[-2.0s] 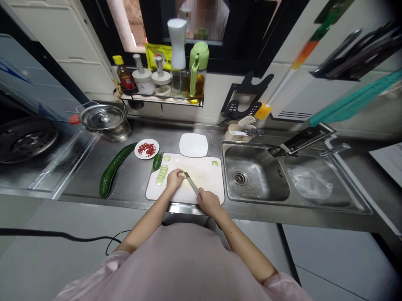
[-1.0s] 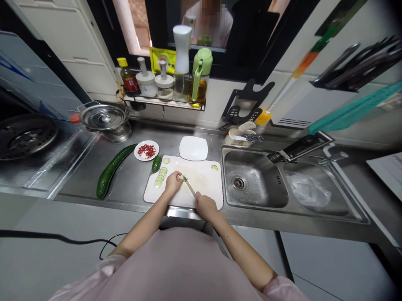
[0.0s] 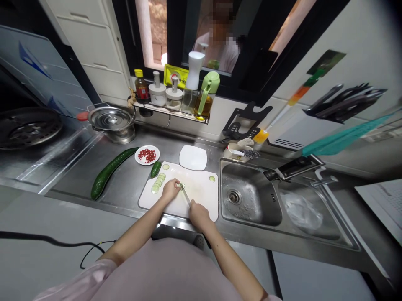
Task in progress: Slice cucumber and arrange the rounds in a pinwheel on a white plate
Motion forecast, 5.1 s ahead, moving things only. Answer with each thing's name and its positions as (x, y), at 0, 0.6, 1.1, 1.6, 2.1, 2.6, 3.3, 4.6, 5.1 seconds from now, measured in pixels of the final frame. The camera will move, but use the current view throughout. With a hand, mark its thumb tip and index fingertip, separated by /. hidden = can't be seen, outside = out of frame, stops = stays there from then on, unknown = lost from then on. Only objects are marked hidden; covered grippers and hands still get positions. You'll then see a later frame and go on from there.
black-handled kitchen knife: (188, 199) (187, 200) (188, 200) (187, 200) (192, 207) (202, 206) (205, 204) stops
round cucumber slice: (180, 186) (180, 187) (180, 187) (182, 187) (185, 188) (186, 187) hidden (155, 190) (157, 191)
right hand: (193, 209)/(191, 206) (194, 210)/(192, 208) (194, 212)/(192, 209) (193, 211)/(191, 207) (198, 219)/(195, 216) (206, 213)/(205, 213) stops

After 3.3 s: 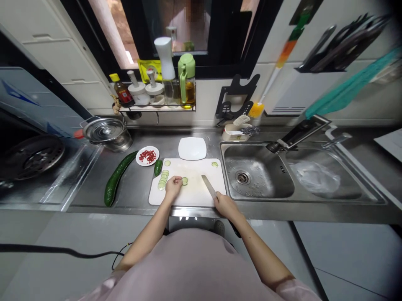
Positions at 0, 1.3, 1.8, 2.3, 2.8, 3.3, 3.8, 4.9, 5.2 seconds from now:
black-handled kitchen knife: (212, 191) (211, 189) (211, 189) (211, 190) (213, 190) (213, 190) (212, 190) (198, 188) (198, 188)
round cucumber slice: (167, 163) (167, 163) (167, 163) (167, 163) (174, 168) (181, 172) (189, 177) stops
right hand: (216, 197)/(216, 198) (214, 196)/(215, 198) (215, 196)/(215, 198) (215, 196)/(215, 199) (217, 197)/(216, 198) (217, 197)/(216, 198) (217, 197)/(216, 197) (204, 195)/(205, 196) (204, 196)/(204, 196)

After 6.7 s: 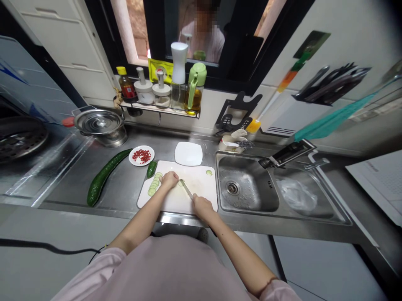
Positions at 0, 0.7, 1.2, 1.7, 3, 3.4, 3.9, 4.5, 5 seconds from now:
black-handled kitchen knife: (189, 193) (192, 198) (194, 203) (200, 201) (196, 197) (196, 197) (196, 197) (212, 193) (214, 189)
round cucumber slice: (180, 183) (181, 183) (181, 182) (183, 182) (153, 194) (151, 192) (151, 193) hidden hidden
left hand: (178, 179)/(177, 179) (178, 180)/(177, 179) (178, 180)/(178, 179) (181, 182)/(180, 179) (150, 194)/(150, 193) (147, 194)/(148, 193) (146, 195)/(148, 192) (156, 190)/(156, 186) (166, 190)/(167, 187)
right hand: (196, 201)/(194, 200) (199, 207)/(197, 206) (201, 210)/(199, 209) (206, 206)/(205, 207) (202, 200)/(203, 200) (204, 200)/(204, 202) (203, 201)/(203, 201) (211, 193)/(212, 194) (212, 190)/(216, 190)

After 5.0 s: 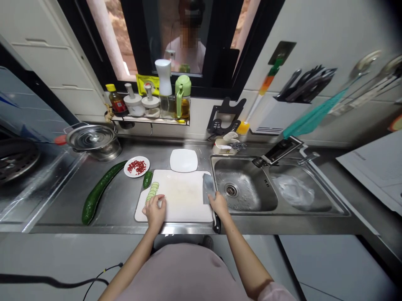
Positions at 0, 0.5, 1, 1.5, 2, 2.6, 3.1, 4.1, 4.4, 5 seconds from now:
white square plate: (183, 161) (183, 161) (183, 161) (185, 160) (183, 171) (181, 192) stops
round cucumber slice: hidden (147, 208) (147, 208) (147, 208) (147, 208) (147, 208) (147, 208) (147, 207) (146, 207) (176, 194)
left hand: (163, 200)/(163, 196) (176, 182)/(177, 179) (172, 167)/(170, 163) (171, 165)/(172, 163) (167, 178)/(167, 175) (163, 200)/(164, 196) (163, 201)/(164, 197) (149, 204)/(146, 205) (149, 205)/(146, 208) (177, 192)/(175, 193)
right hand: (210, 195)/(214, 194) (209, 195)/(214, 195) (204, 169)/(206, 166) (199, 163)/(198, 163) (199, 173)/(199, 172) (199, 197)/(198, 193) (199, 198)/(198, 195) (199, 197)/(199, 195) (199, 197)/(198, 195) (177, 194)/(175, 194)

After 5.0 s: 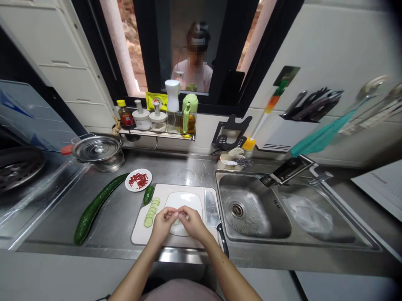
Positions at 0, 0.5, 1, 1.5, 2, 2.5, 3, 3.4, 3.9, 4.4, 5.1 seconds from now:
round cucumber slice: (178, 215) (179, 208) (180, 208) (182, 208) (183, 207) (184, 204) (183, 198) (182, 196) (182, 197) (182, 201) (182, 201)
left hand: (179, 212)/(177, 212) (178, 204)/(179, 208) (181, 207)/(177, 201) (183, 206)/(180, 200) (184, 206)/(182, 201) (185, 204)/(182, 202) (181, 198)/(182, 196) stops
right hand: (179, 215)/(176, 214) (183, 209)/(181, 209) (182, 209)/(182, 212) (183, 210)/(184, 213) (184, 209)/(185, 213) (186, 207)/(186, 210) (186, 200)/(185, 201) stops

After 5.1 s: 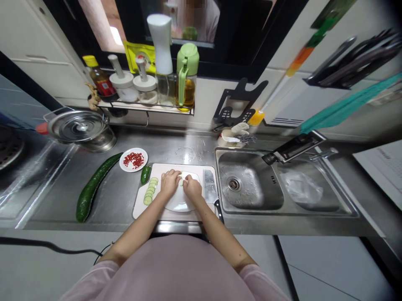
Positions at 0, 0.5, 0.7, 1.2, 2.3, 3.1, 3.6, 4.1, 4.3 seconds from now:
round cucumber slice: (148, 200) (148, 200) (148, 200) (148, 200) (147, 200) (154, 202) (169, 201) (172, 201) (174, 201)
left hand: (180, 176)/(181, 174) (170, 191)/(171, 189) (169, 203)/(170, 202) (146, 203)/(141, 200) (148, 203)/(144, 199) (154, 199)/(153, 197) (166, 198)/(166, 196) (169, 196)/(171, 194) (170, 197)/(171, 195)
right hand: (185, 181)/(187, 179) (193, 185)/(192, 185) (193, 190)/(192, 189) (198, 199)/(197, 199) (194, 201)/(193, 201) (191, 202)/(190, 202) (172, 199)/(172, 200) (176, 199)/(176, 200) (177, 200)/(178, 201)

